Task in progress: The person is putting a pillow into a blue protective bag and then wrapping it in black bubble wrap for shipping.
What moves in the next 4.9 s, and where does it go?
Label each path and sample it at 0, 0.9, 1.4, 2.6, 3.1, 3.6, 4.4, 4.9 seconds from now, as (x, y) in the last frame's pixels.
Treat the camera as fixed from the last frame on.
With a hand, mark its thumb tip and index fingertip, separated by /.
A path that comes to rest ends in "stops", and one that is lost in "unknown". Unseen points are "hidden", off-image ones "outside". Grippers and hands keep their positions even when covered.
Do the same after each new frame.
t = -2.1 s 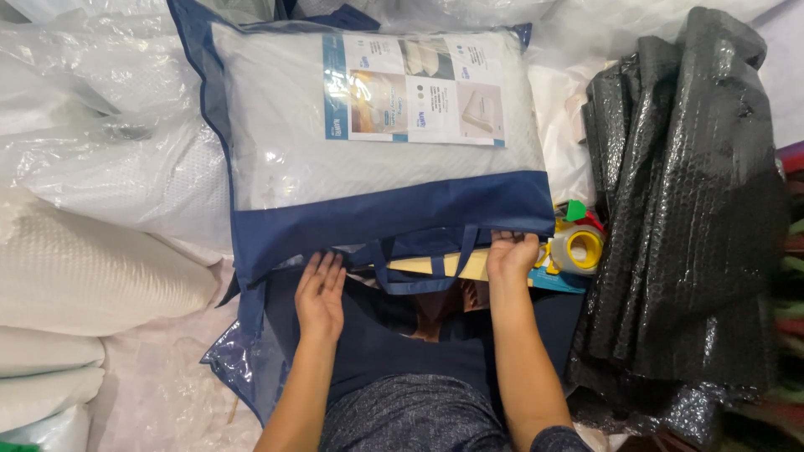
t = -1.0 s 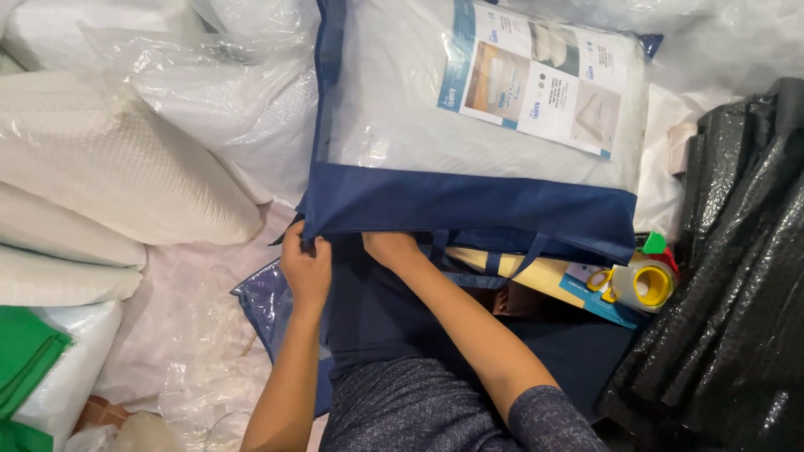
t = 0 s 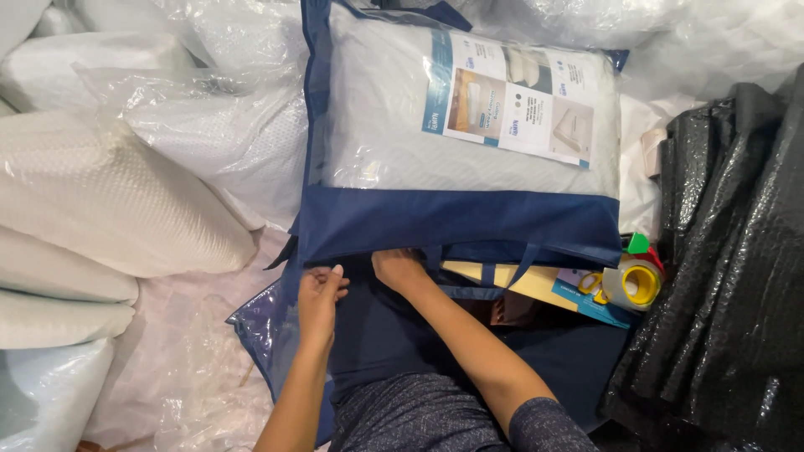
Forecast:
white pillow in blue and clear bag: (462, 138) (464, 142) (461, 143) (469, 144) (478, 156) (475, 156) (466, 153) (464, 156)
left hand: (339, 265)/(331, 271) (306, 260)/(309, 261) (313, 261)/(313, 259) (356, 270)/(346, 266) (392, 253)/(390, 247) (388, 251)/(383, 241) (365, 236)/(361, 231) (420, 289)/(423, 292)
right hand: (373, 250)/(382, 261) (405, 270)/(408, 269) (321, 270)/(328, 262) (449, 269)/(452, 259) (402, 253)/(408, 260) (405, 256)/(408, 258) (511, 267)/(516, 267) (557, 285)/(563, 282)

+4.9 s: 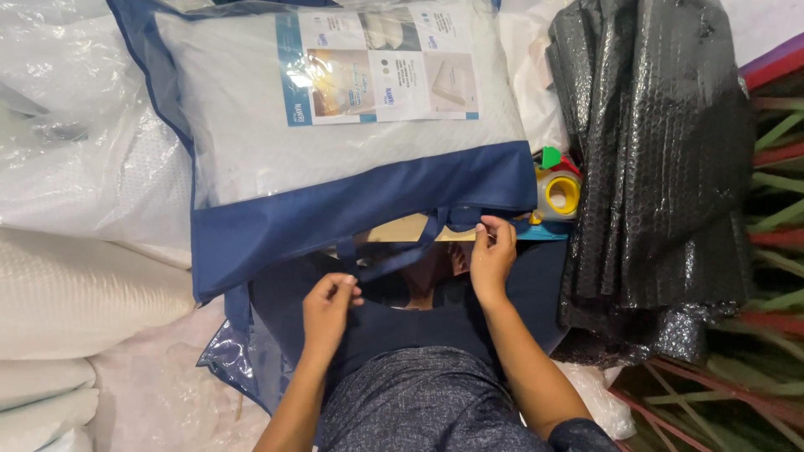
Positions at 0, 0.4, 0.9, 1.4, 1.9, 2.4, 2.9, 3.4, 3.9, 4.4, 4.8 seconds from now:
white pillow in blue and clear bag: (352, 128) (354, 138) (355, 138) (351, 130) (353, 130) (348, 145) (353, 137) (349, 133) (357, 88) (366, 102) (369, 105)
left hand: (351, 278)/(355, 280) (406, 223)/(400, 222) (408, 218)/(405, 215) (410, 213)/(411, 213) (403, 214)/(398, 211) (390, 228)/(381, 230) (324, 256)/(320, 255) (215, 162)/(193, 168) (209, 116)/(167, 101) (287, 122)/(259, 78) (289, 128)/(266, 88)
right hand: (480, 226)/(483, 221) (442, 228)/(441, 220) (443, 230)/(447, 221) (427, 214)/(439, 216) (438, 228)/(444, 228) (533, 240)/(531, 241) (516, 203)/(531, 183) (499, 138)/(515, 120) (509, 109)/(546, 81) (447, 107)/(466, 74) (439, 113)/(460, 78)

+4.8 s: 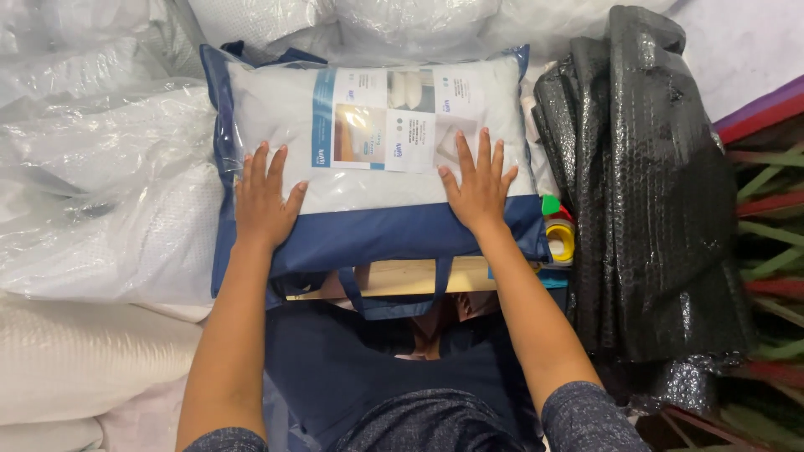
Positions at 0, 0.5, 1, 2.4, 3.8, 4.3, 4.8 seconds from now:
white pillow in blue and clear bag: (377, 161) (378, 163) (378, 170) (397, 167) (389, 184) stops
left hand: (304, 184)/(284, 149) (258, 202)/(232, 192) (249, 211)/(234, 203) (301, 223)/(278, 188) (356, 262)/(364, 235) (556, 318)/(565, 263) (506, 287)/(519, 272)
right hand: (441, 167)/(459, 136) (487, 168)/(512, 149) (482, 174)/(493, 150) (606, 216)/(639, 194) unknown

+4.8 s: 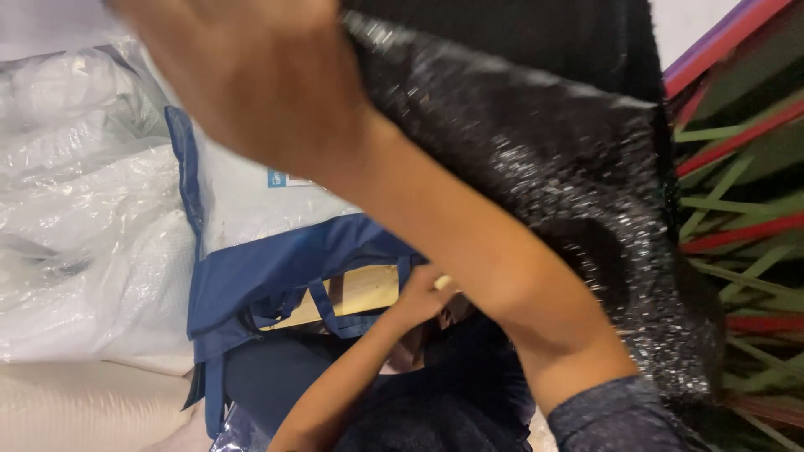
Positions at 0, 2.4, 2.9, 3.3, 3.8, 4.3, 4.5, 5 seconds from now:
black bubble wrap sheet: (540, 163) (191, 313) (228, 288) (251, 250) (260, 248) (260, 240) (213, 246) (184, 243)
right hand: (140, 9)/(133, 28) (420, 236)/(455, 211) (469, 188)/(474, 164) unknown

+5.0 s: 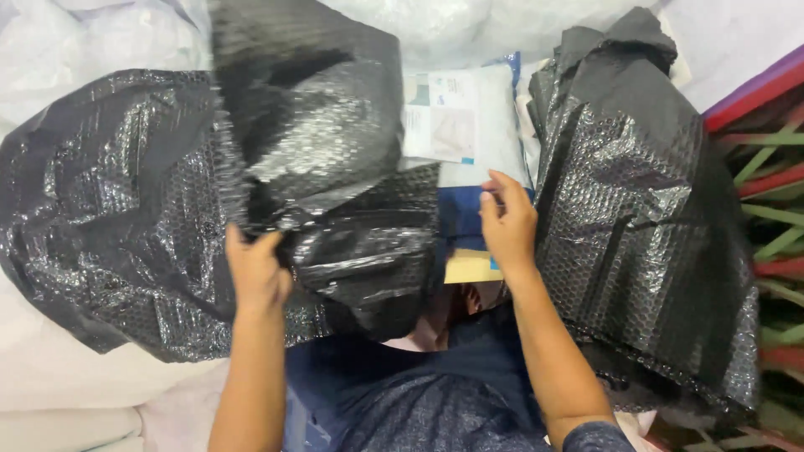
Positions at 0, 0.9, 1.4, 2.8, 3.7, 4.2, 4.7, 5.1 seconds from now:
white pillow in blue and clear bag: (459, 144) (380, 162) (431, 166) (516, 136) (424, 98) stops
black bubble wrap sheet: (226, 201) (130, 250) (181, 237) (216, 205) (243, 217) (254, 232) (270, 197) (277, 203)
left hand: (284, 229)/(256, 207) outside (234, 234)/(204, 200) (240, 228)/(230, 193) (69, 230)/(45, 206) (67, 285)/outside outside (193, 260)/(170, 218)
right hand: (485, 197)/(488, 174) (488, 154)/(514, 160) (515, 139)/(526, 143) (601, 74)/(621, 82) (497, 121)/(492, 115) (593, 92)/(599, 80) (636, 94)/(645, 81) (589, 131)/(636, 87)

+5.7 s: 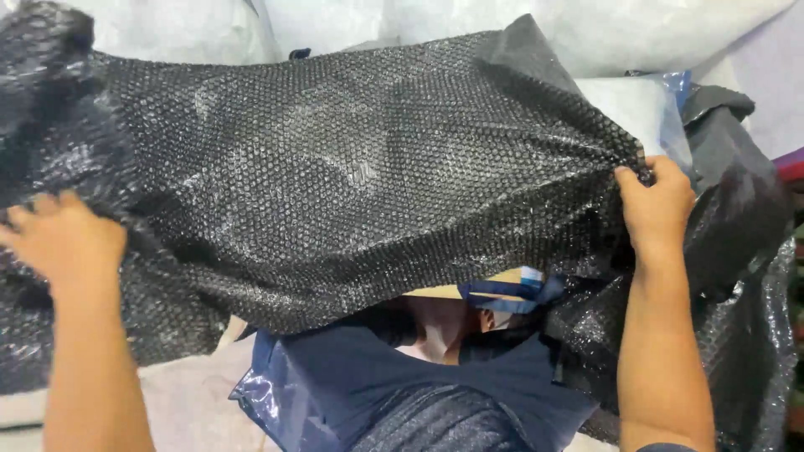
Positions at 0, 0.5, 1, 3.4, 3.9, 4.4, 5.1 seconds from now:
white pillow in blue and clear bag: (634, 113) (634, 113) (542, 157) hidden hidden (554, 114) (318, 206)
black bubble wrap sheet: (314, 182) (310, 181) (242, 150) (293, 187) (313, 186) (224, 183) (349, 89)
left hand: (96, 216)/(67, 207) (487, 211)/(488, 175) (193, 156)/(220, 116) (451, 217)/(446, 181) (534, 221)/(541, 197) (379, 194)/(393, 186) (210, 227)/(211, 217)
right hand: (624, 174)/(637, 171) (541, 187)/(548, 156) (668, 187)/(711, 185) unknown

